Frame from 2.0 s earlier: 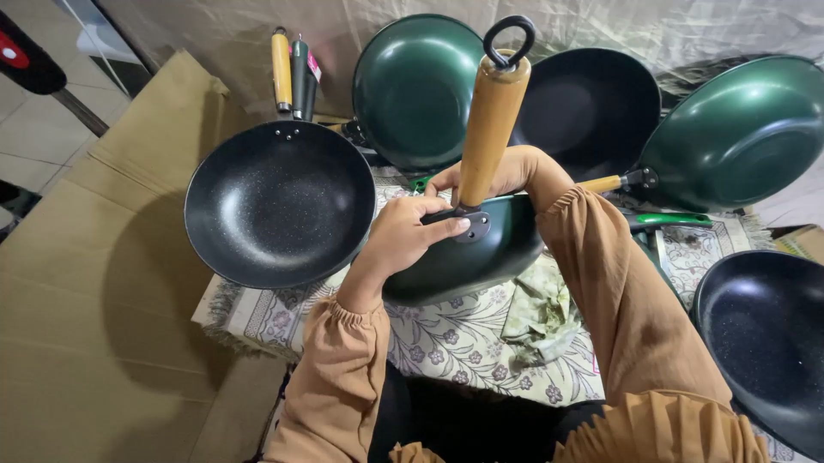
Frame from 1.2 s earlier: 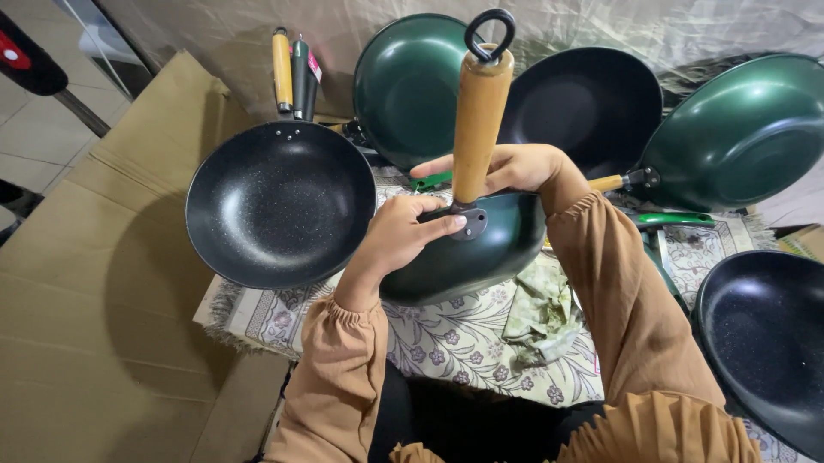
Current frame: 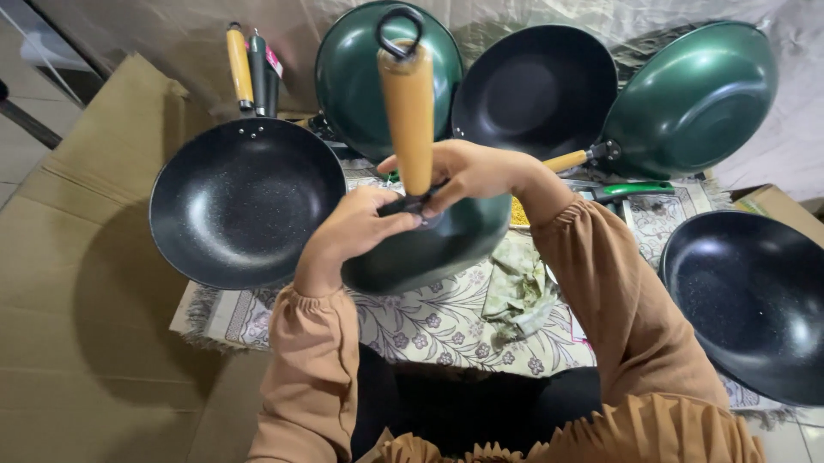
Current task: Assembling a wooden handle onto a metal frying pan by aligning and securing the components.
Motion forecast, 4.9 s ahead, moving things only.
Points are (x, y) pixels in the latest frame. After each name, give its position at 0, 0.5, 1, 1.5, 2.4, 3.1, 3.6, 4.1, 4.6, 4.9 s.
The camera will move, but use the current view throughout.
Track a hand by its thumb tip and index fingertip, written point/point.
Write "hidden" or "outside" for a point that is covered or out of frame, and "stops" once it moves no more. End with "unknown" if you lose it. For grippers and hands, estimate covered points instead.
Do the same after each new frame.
green frying pan with wooden handle: (431, 250) (409, 223) (407, 221) (408, 224) (401, 216) (407, 218) (407, 218) (410, 218) (412, 221) (417, 224)
left hand: (426, 220)/(408, 226) (392, 192)/(388, 193) (393, 187)/(386, 190) (396, 192)/(391, 193) (388, 180)/(384, 182) (389, 182)/(384, 182) (391, 183)/(385, 186) (394, 183)/(386, 188) (399, 185)/(393, 188) (405, 189)/(399, 190)
right hand: (426, 210)/(378, 156) (474, 120)/(482, 109) (475, 177)/(477, 180) (484, 179)/(485, 179) (475, 179)/(478, 181) (554, 227)/(558, 224) (562, 251)/(573, 236) (561, 236)/(558, 233) (553, 236)/(557, 233) (555, 229)/(559, 230)

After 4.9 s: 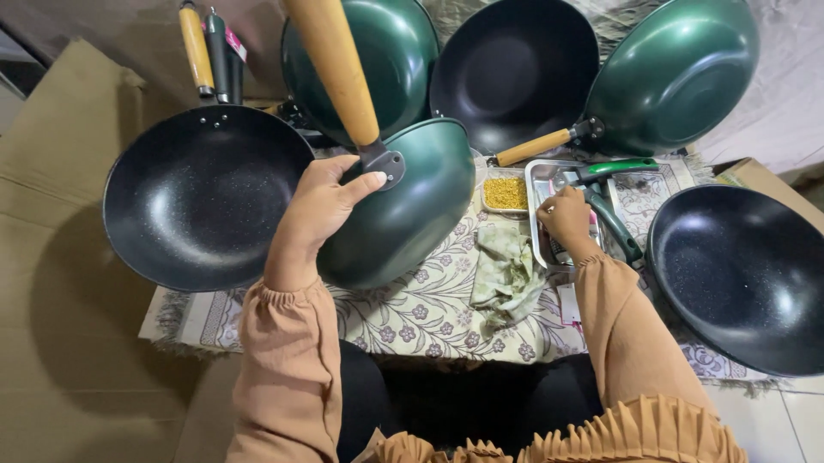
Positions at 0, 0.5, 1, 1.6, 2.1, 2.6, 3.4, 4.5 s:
green frying pan with wooden handle: (400, 210) (411, 216) (401, 236) (406, 238) stops
small silver nut: (550, 210) (495, 146) (415, 193) (419, 193) stops
left hand: (386, 175)/(380, 176) (403, 178)/(400, 187) (411, 181)/(401, 192) (420, 187)/(416, 184) (427, 187)/(424, 185) (421, 188)/(420, 187) (415, 189)/(412, 185) (421, 188)/(419, 188)
right hand: (539, 211)/(542, 212) (497, 152)/(503, 145) (420, 191)/(415, 190) (422, 189)/(421, 186) (424, 192)/(422, 191) stops

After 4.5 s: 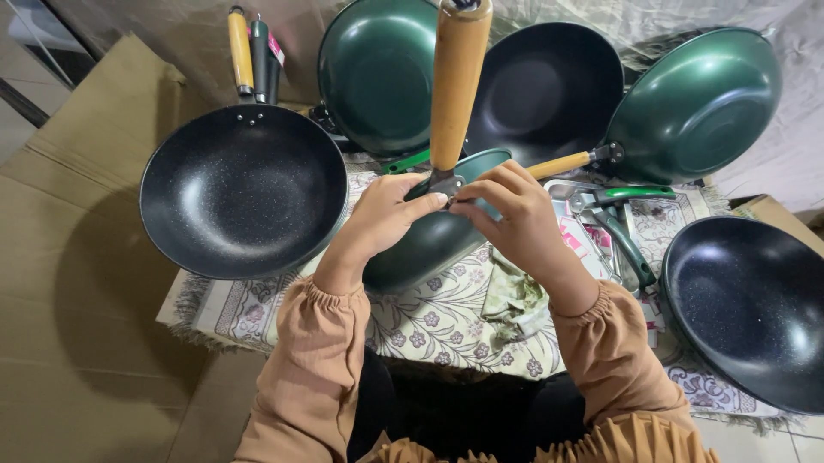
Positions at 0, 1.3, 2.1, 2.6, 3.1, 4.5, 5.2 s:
left hand: (448, 194)/(444, 194) (450, 191)/(446, 193) (453, 193)/(447, 196) (454, 192)/(446, 196) (449, 189)/(442, 199) (444, 188)/(443, 204) (435, 195)/(430, 206)

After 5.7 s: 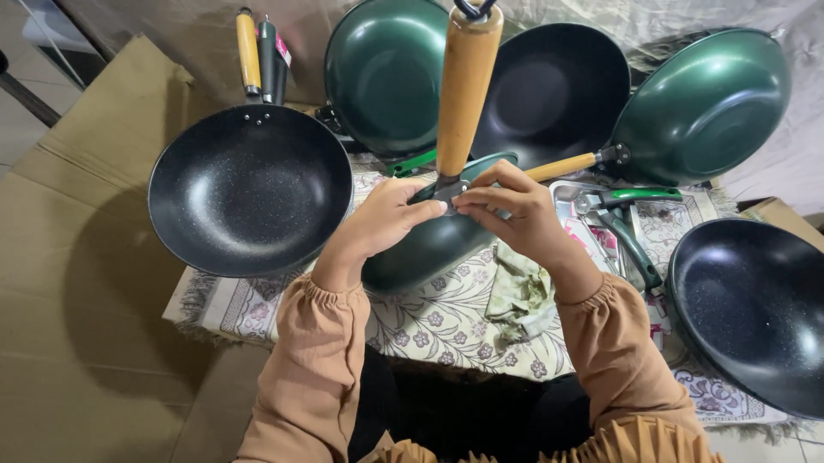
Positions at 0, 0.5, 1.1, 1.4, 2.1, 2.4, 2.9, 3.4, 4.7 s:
small silver nut: (455, 206) (449, 202) (449, 197) (451, 199) (448, 193) (449, 190) (445, 192) (443, 193) (438, 199)
left hand: (446, 205)/(429, 220) (446, 198)/(432, 215) (440, 197)/(435, 207) (443, 201)/(437, 211) (437, 192)/(436, 181) (441, 189)/(440, 172) (438, 192)/(422, 170) (450, 194)/(440, 167) (433, 191)/(427, 183)
right hand: (456, 204)/(455, 202) (451, 200)/(454, 193) (454, 196)/(452, 190) (454, 200)/(456, 194) (451, 191)/(456, 184) (458, 188)/(451, 181) (452, 192)/(452, 186) (454, 189)/(444, 185) (498, 161)/(498, 152)

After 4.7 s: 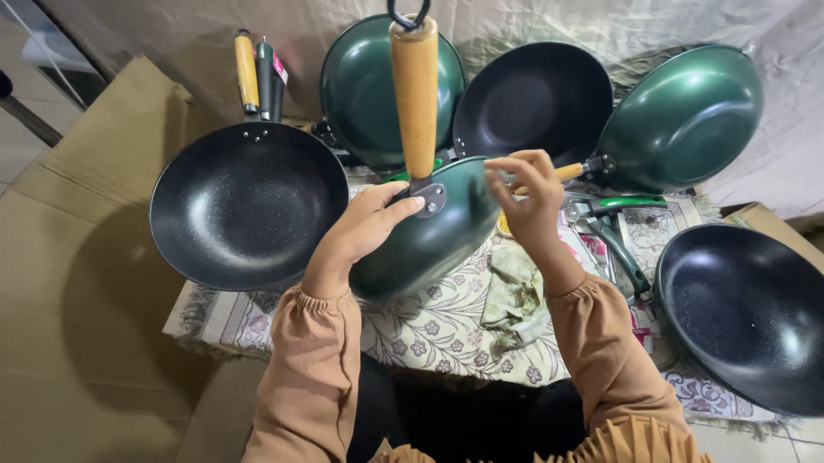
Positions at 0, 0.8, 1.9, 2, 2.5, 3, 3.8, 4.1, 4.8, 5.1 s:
small silver nut: (431, 207) (421, 202) (427, 204) (427, 203) (426, 207) (433, 213) (441, 219) stops
left hand: (426, 199)/(421, 191) (420, 194)/(415, 187) (425, 195)/(421, 185) (426, 193)/(422, 184) (428, 197)/(425, 189) (433, 204)/(432, 189) (441, 204)/(429, 222) stops
right hand: (489, 170)/(488, 161) (485, 193)/(488, 197) (472, 182)/(476, 190) (473, 182)/(477, 190) (491, 185)/(501, 194) (495, 138)/(497, 124) (438, 192)/(419, 182) (445, 198)/(421, 190) stops

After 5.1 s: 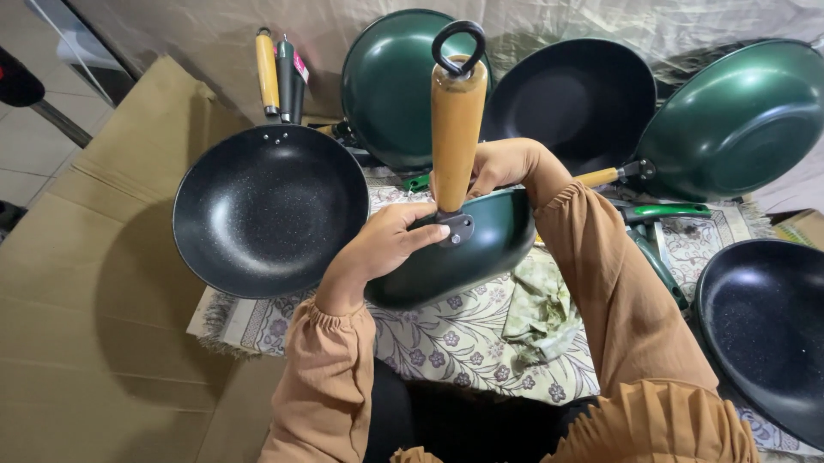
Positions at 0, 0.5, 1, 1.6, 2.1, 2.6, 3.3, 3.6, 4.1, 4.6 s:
small silver screw: hidden hidden hidden hidden hidden hidden (473, 220) (473, 221) (469, 231) (459, 232)
left hand: (456, 225)/(442, 237) (460, 228)/(453, 234) (460, 230)/(457, 232) (460, 232)/(458, 232) (463, 230)/(464, 225) (464, 231)/(469, 224) (462, 225)/(447, 240) (460, 223)/(444, 237) (454, 231)/(445, 249) (451, 240)/(446, 248)
right hand: (459, 214)/(432, 206) (464, 214)/(436, 198) (465, 217)/(440, 203) (467, 217)/(448, 204) (465, 215)/(448, 208) (475, 208)/(460, 204) (472, 214)/(468, 211) (475, 214)/(465, 210) (469, 221)/(461, 221) (460, 220)/(459, 215)

